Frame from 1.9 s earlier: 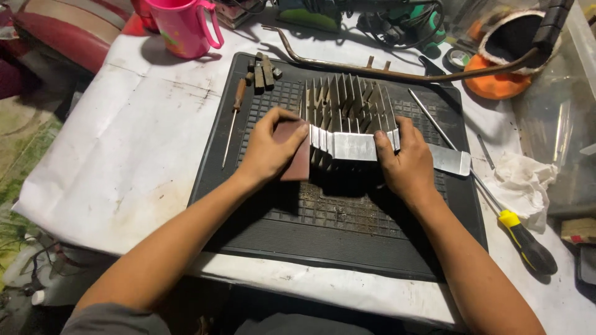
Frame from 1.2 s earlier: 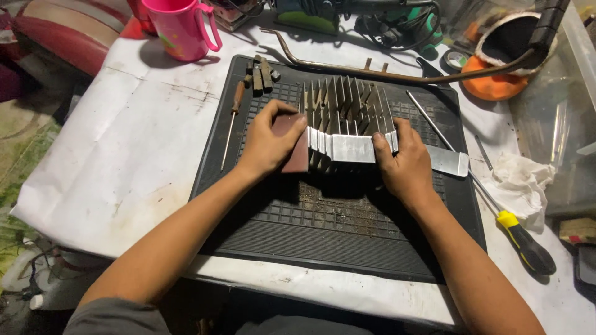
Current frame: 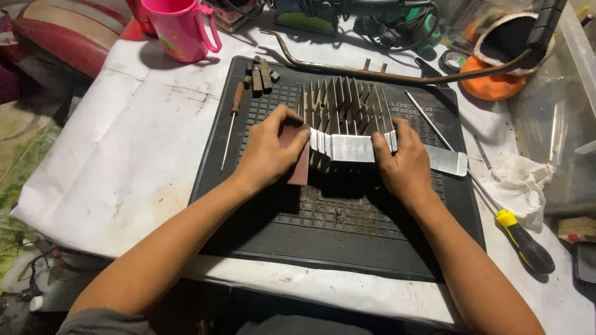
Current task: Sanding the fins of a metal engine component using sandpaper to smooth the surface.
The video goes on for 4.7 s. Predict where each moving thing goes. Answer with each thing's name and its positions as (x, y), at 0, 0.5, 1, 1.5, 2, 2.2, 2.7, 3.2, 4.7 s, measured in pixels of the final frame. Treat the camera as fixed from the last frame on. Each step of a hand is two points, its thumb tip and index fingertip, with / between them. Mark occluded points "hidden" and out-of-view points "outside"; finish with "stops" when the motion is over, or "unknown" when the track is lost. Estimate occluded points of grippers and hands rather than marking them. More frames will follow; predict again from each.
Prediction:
reddish-brown sandpaper sheet: (295, 154) (296, 126) (294, 129) (283, 140) (289, 153) (288, 144) (282, 138) (288, 132) (293, 162)
left hand: (309, 136)/(304, 124) (305, 107)/(296, 100) (305, 111)/(294, 103) (295, 121)/(286, 109) (305, 132)/(296, 122) (302, 123)/(293, 113) (294, 116)/(286, 106) (304, 116)/(295, 102) (302, 134)/(290, 130)

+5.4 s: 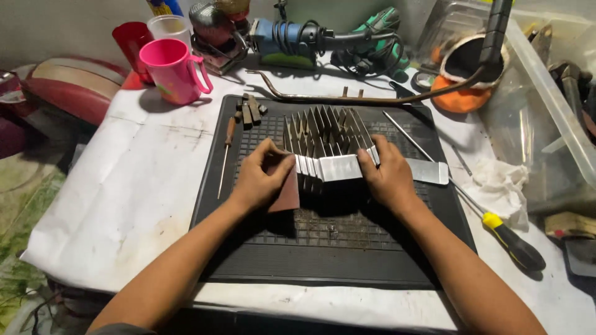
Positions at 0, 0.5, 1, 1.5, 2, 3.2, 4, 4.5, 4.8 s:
reddish-brown sandpaper sheet: (284, 182) (283, 184) (279, 176) (277, 179) (280, 177) (282, 175) (287, 177) (289, 167) (280, 169)
left hand: (296, 159)/(285, 157) (298, 161)/(287, 158) (288, 151)/(278, 149) (288, 153)/(278, 154) (290, 150)/(279, 150) (292, 151)/(281, 150) (297, 152)/(283, 153) (295, 145)/(293, 148) (327, 207)/(291, 158)
right hand: (359, 153)/(369, 140) (359, 153)/(368, 141) (361, 147)/(369, 136) (365, 146)/(370, 135) (363, 146)/(368, 134) (364, 146)/(368, 134) (363, 146)/(368, 134) (331, 187)/(335, 144) (329, 189)/(333, 147)

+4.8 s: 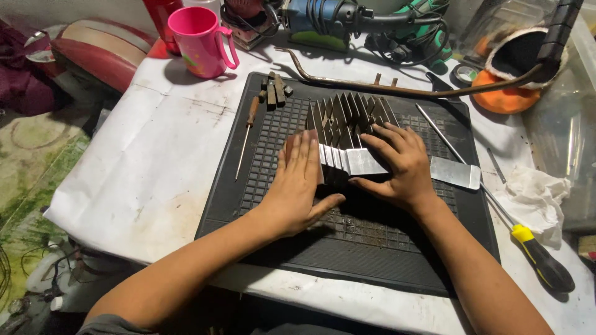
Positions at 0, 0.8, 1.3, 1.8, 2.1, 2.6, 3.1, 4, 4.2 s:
reddish-brown sandpaper sheet: (303, 154) (304, 150) (302, 165) (300, 153) (303, 163) (298, 133) (298, 130) (297, 139) (296, 138)
left hand: (348, 199)/(314, 144) (353, 203)/(317, 138) (350, 223)/(316, 154) (351, 205)/(314, 140) (361, 223)/(318, 154) (344, 180)/(311, 120) (346, 186)/(316, 122) (333, 178)/(303, 126) (309, 175)/(302, 125)
right hand: (350, 181)/(360, 137) (350, 181)/(361, 135) (350, 181)/(361, 137) (349, 181)/(360, 137) (350, 181)/(360, 137) (340, 168)/(357, 134) (342, 177)/(357, 136) stops

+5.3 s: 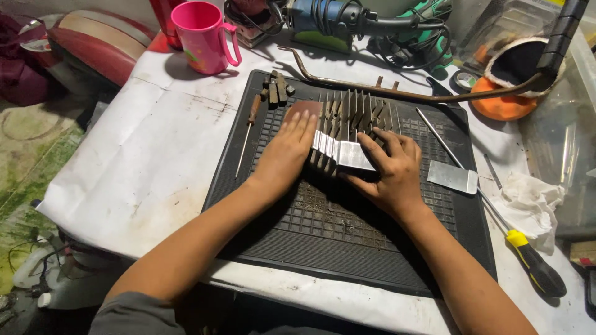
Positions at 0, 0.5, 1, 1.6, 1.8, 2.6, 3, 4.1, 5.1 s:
reddish-brown sandpaper sheet: (303, 119) (298, 132) (299, 127) (298, 117) (297, 130) (290, 128) (292, 126) (301, 116) (298, 113)
left hand: (298, 149)/(314, 121) (291, 161)/(313, 133) (299, 159)/(314, 132) (291, 147)/(307, 117) (294, 164)/(311, 134) (298, 160)/(308, 134) (297, 156)/(306, 131) (289, 142)/(307, 118) (299, 149)/(313, 124)
right hand: (344, 177)/(359, 135) (362, 180)/(380, 130) unknown

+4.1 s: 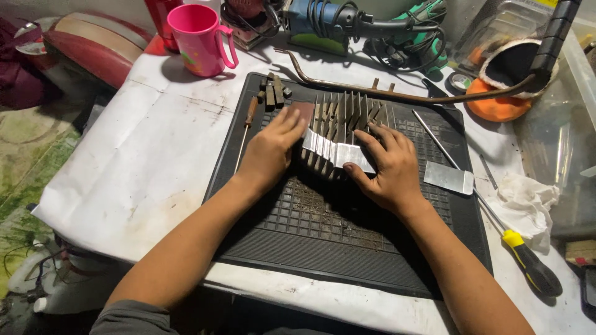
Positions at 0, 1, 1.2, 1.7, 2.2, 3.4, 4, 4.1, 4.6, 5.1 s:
reddish-brown sandpaper sheet: (299, 118) (296, 115) (293, 126) (293, 115) (295, 113) (294, 113) (289, 123) (291, 116) (290, 113) (287, 124)
left hand: (287, 144)/(305, 120) (298, 151)/(311, 125) (293, 168)/(308, 140) (296, 152)/(308, 126) (302, 145)/(310, 121) (301, 144)/(310, 125) (299, 155)/(308, 135) (299, 145)/(309, 127) (298, 143)/(306, 123) (296, 155)/(305, 133)

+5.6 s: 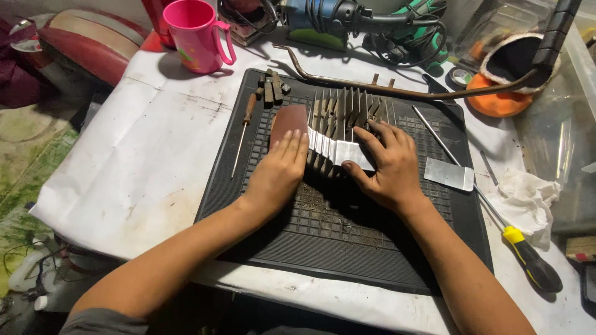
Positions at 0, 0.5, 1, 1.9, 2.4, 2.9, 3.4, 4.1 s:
reddish-brown sandpaper sheet: (289, 127) (289, 118) (291, 114) (270, 138) (295, 115) (294, 112) (288, 120) (301, 126)
left hand: (298, 158)/(307, 137) (299, 148)/(307, 128) (299, 143)/(305, 122) (263, 159)/(276, 137) (295, 146)/(307, 134) (298, 141)/(309, 127) (295, 151)/(307, 137) (290, 162)/(298, 149)

